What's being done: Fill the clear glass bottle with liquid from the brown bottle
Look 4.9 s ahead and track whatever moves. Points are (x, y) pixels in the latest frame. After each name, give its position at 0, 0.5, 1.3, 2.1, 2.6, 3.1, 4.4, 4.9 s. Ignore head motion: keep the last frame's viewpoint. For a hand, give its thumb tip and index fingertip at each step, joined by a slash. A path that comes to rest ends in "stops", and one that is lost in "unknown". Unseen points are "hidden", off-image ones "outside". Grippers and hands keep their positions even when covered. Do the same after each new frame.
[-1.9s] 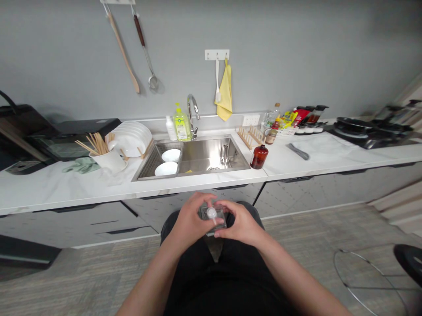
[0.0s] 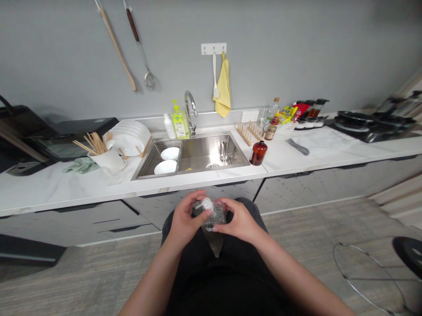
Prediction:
clear square glass bottle: (215, 216) (216, 214) (209, 211) (217, 197) (226, 198) (218, 201) (188, 195) (186, 139)
white pump cap with tube: (207, 205) (205, 198) (171, 201) (124, 184) (107, 178) (103, 174) stops
brown bottle with white label: (258, 153) (258, 153) (258, 153) (258, 153) (258, 153) (258, 153) (257, 152) (217, 141)
left hand: (210, 209)/(205, 192) (207, 203)/(199, 187) (176, 202)/(171, 197) (124, 181)/(120, 183) (121, 179)/(114, 181) (199, 202)/(194, 182) (189, 201)/(181, 188) (185, 143)/(183, 134)
right hand: (212, 229)/(214, 204) (213, 226)/(215, 203) (209, 221)/(210, 201) (214, 204)/(218, 189) (223, 205)/(227, 190) (216, 209)/(218, 190) (250, 154)/(259, 150) (216, 149)/(214, 139)

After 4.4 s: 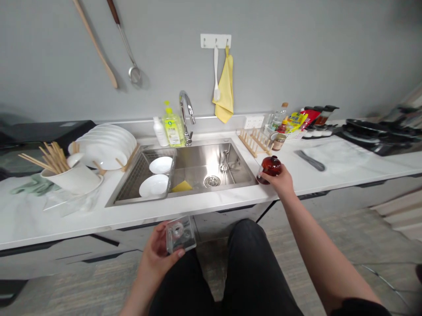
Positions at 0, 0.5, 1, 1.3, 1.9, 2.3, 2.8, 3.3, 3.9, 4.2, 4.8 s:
clear square glass bottle: (181, 235) (179, 157) (182, 143) (183, 143) (187, 145) stops
brown bottle with white label: (268, 169) (221, 158) (205, 154) stops
left hand: (182, 248)/(171, 223) (177, 164)/(176, 148) (181, 144)/(180, 137) (183, 145)/(183, 139) (186, 147)/(186, 141) (188, 147)/(186, 141) (189, 148)/(187, 141) stops
right hand: (259, 173)/(270, 166) (220, 169)/(216, 154) (203, 161)/(201, 150) (202, 162)/(200, 151) (203, 160)/(203, 149) (202, 161)/(203, 150) stops

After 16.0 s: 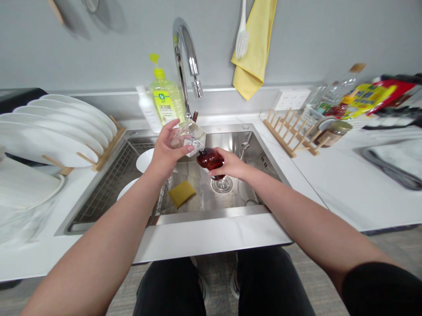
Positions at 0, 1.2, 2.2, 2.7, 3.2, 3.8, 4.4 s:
clear square glass bottle: (189, 138) (189, 136) (189, 136) (189, 136) (190, 134) (198, 128) (198, 126)
left hand: (194, 152)/(180, 123) (193, 148)/(182, 122) (194, 149)/(181, 119) (195, 149)/(181, 118) (196, 147)/(182, 117) (203, 141)/(191, 107) (204, 140)/(192, 106)

